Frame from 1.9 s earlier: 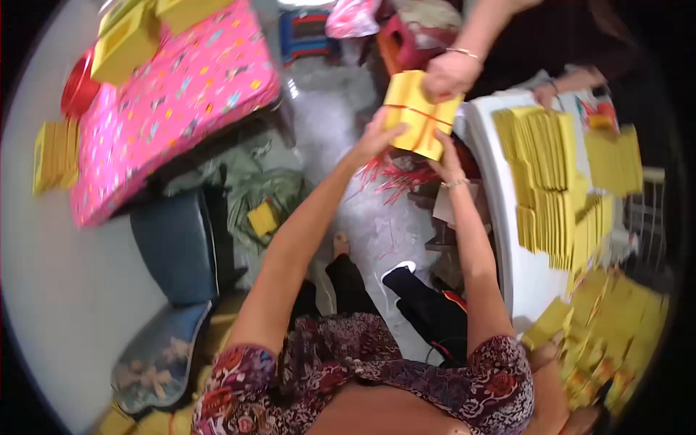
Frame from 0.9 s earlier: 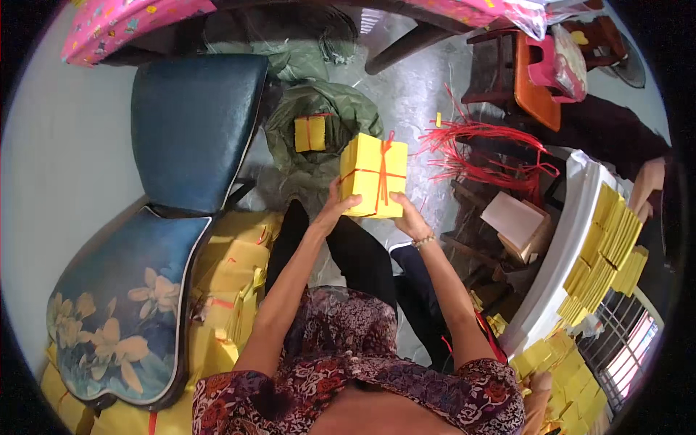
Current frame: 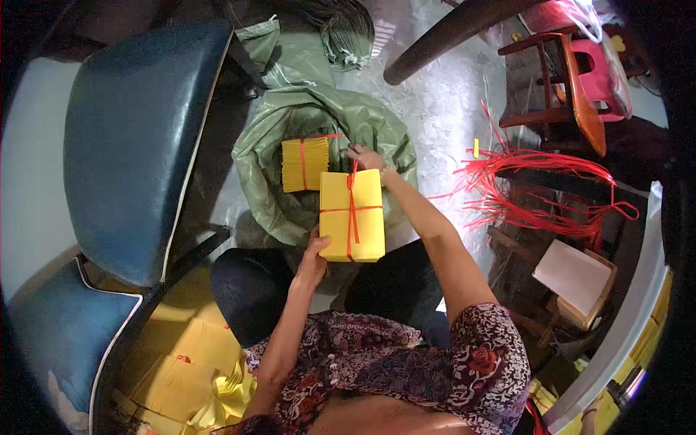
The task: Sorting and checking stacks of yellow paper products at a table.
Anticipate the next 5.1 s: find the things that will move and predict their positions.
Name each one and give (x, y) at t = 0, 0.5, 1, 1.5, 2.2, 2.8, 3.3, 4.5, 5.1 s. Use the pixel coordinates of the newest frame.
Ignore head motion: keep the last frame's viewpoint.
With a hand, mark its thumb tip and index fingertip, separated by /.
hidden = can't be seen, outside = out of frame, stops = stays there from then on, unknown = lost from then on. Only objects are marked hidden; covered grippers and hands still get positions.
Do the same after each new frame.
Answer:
yellow paper bundle tied with red ribbon: (351, 215) (346, 219) (342, 223) (369, 196) (371, 177) (375, 165) (361, 165) stops
green woven sack: (324, 158) (327, 170) (328, 180) (339, 189) (349, 187) (349, 187) (335, 191) (352, 193) (352, 193)
left hand: (325, 237)/(326, 222) (317, 233)/(323, 228) (314, 234)/(320, 230) (346, 179)/(359, 182) (347, 165)/(348, 167) (361, 179)/(346, 174) (352, 244)/(333, 226) (352, 277)/(346, 274) outside/(396, 404)
right hand: (353, 170)/(346, 152) (350, 171)/(346, 160) (344, 174)/(343, 163) (377, 155)/(378, 143) (379, 151)/(372, 158) (384, 147)/(397, 147) (365, 181)/(382, 175) (390, 280)/(399, 257) outside/(371, 402)

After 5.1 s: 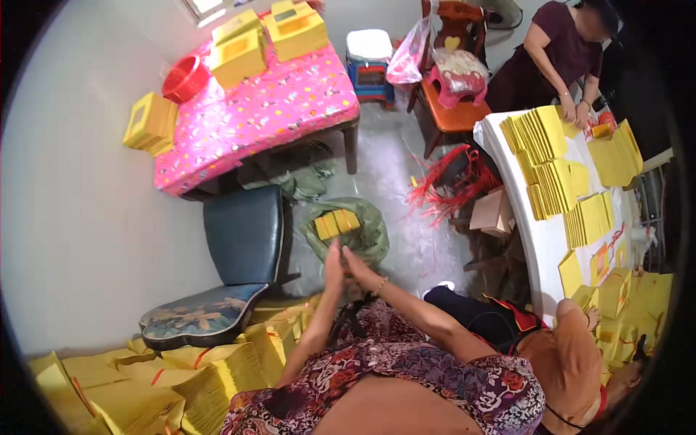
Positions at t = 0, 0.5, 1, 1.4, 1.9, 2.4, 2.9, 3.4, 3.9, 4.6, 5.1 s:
left hand: (334, 254)/(332, 246) (292, 264)/(295, 257) (354, 212)/(351, 208) (341, 185)/(336, 185) (319, 101)/(316, 103) (332, 75)/(329, 77) (319, 77)/(318, 80) (311, 55)/(302, 70) (310, 46)/(295, 54) (323, 32)/(309, 31) (317, 20)/(306, 19)
right hand: (339, 252)/(336, 258) (344, 246)/(340, 239) (402, 169)/(399, 168) (382, 120)/(378, 120) (355, 71)/(351, 72) (339, 84)/(341, 84) (319, 48)/(317, 51) (307, 31)/(294, 29) (303, 26)/(295, 27) (312, 20)/(301, 21) (312, 16)/(302, 16)

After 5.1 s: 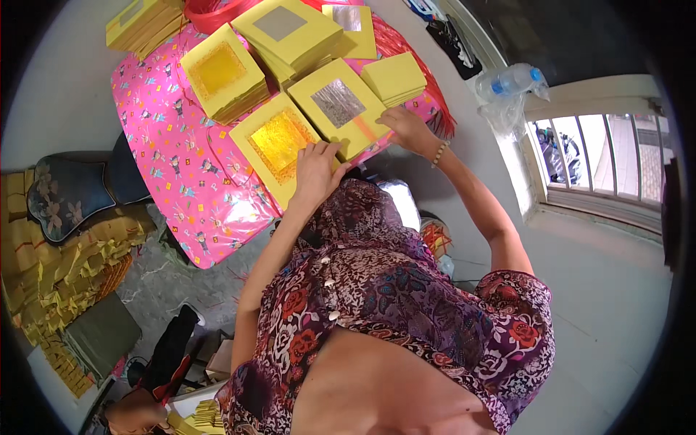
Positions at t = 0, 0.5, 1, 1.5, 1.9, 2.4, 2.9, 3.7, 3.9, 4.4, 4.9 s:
batch of yellow sheets with silver foil: (338, 103) (338, 103) (335, 108) (338, 108) (338, 107) (338, 105) (334, 94) (331, 90) (328, 88) (344, 91) (354, 101)
left hand: (346, 166)/(340, 145) (358, 166)/(349, 145) (354, 163)/(344, 156) (356, 150)/(352, 150) (357, 144)/(352, 144) (362, 149)/(354, 139) (328, 117)/(323, 105) (312, 95)/(303, 78) (311, 94)/(300, 79) (336, 97)/(312, 68) (351, 110)/(337, 96)
right hand: (390, 139)/(379, 122) (385, 144)/(375, 128) (382, 142)/(376, 135) (380, 133)/(379, 130) (381, 128)/(379, 126) (376, 123)/(376, 119) (363, 102)/(357, 95) (351, 94)/(344, 98) (341, 95)/(337, 95) (360, 95)/(355, 77) (363, 110)/(360, 84)

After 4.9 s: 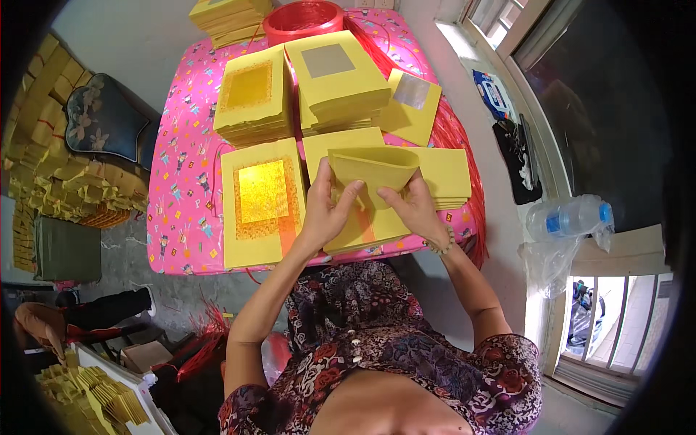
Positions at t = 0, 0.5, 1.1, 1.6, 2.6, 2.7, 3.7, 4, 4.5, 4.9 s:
batch of yellow sheets with silver foil: (372, 174) (372, 184) (370, 184) (370, 185) (372, 196) (370, 195) (365, 186) (362, 185) (373, 202) (379, 209)
left hand: (359, 182)/(350, 158) (357, 179)/(349, 162) (360, 185)/(348, 162) (360, 187)/(347, 166) (361, 185)/(354, 156) (359, 183)/(354, 155) (353, 174)/(340, 146) (351, 173)/(333, 143) (361, 191)/(345, 154) (366, 192)/(356, 153)
right hand: (378, 190)/(389, 157) (378, 187)/(388, 156) (375, 190)/(381, 161) (381, 190)/(380, 166) (391, 147)/(387, 147) (390, 143)/(385, 146) (378, 194)/(375, 193) (380, 205)/(377, 205) (390, 184)/(388, 185) (399, 169)/(397, 170)

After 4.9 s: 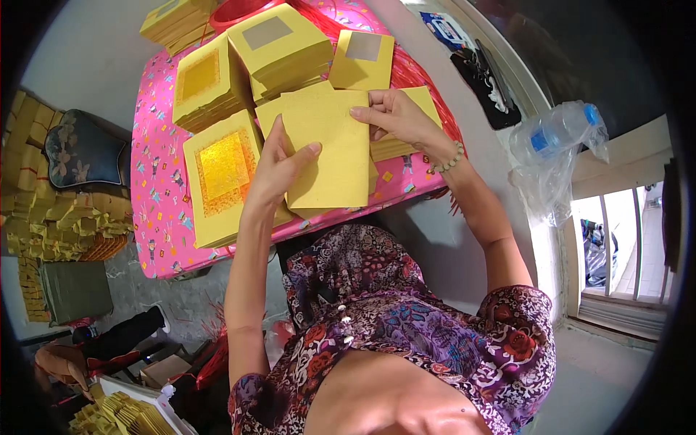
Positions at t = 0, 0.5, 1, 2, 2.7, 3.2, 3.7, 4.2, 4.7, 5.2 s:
batch of yellow sheets with silver foil: (327, 149) (341, 149) (389, 92) (398, 121) (378, 117) stops
batch of yellow sheets with silver foil: (309, 139) (309, 139) (309, 139) (309, 139) (309, 139) (307, 138) (306, 139) (303, 133) (306, 118) (326, 125)
left hand: (320, 142)/(304, 107) (332, 137)/(323, 106) (362, 93)/(339, 69) (368, 126)/(368, 104) (323, 189)/(312, 161) (317, 195)/(306, 183) (316, 189)/(305, 191) (318, 182)/(310, 168) (294, 148)/(288, 126) (306, 145)/(288, 127)
right hand: (353, 112)/(353, 116) (367, 111)/(361, 108) (423, 91)/(421, 93) (411, 122)/(418, 108) (394, 118)/(395, 105) (363, 180)/(360, 164) (360, 172)/(361, 167) (353, 154)/(352, 144) (331, 130)/(327, 97) (332, 151)/(327, 106)

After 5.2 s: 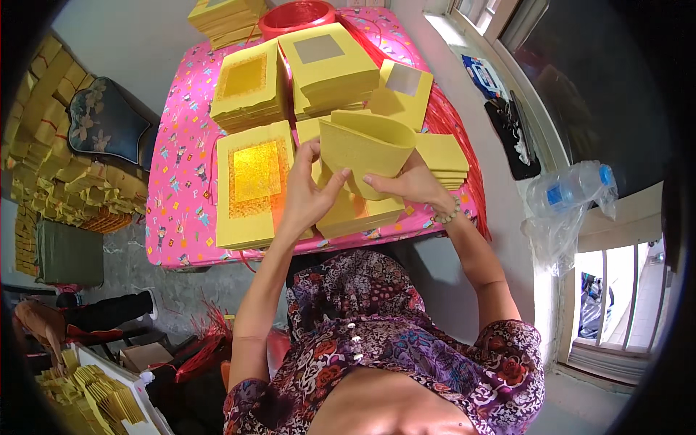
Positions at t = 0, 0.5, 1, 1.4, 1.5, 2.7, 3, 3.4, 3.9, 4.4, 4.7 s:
batch of yellow sheets with silver foil: (367, 152) (369, 151) (368, 144) (369, 143) (370, 143) (371, 159) (370, 164) (370, 165) (368, 167) (359, 165) (358, 155)
left hand: (343, 168)/(329, 147) (360, 169)/(346, 135) (358, 160)/(347, 135) (363, 149)/(358, 124) (364, 149)/(360, 125) (361, 163)/(350, 135) (361, 169)/(346, 137) (363, 169)/(349, 137) (360, 164)/(351, 133) (350, 158)/(345, 136) (348, 148)/(346, 130)
right hand: (368, 179)/(369, 134) (373, 172)/(374, 142) (372, 163)/(372, 138) (378, 142)/(374, 127) (378, 141)/(374, 128) (382, 159)/(378, 140) (383, 163)/(376, 146) unknown

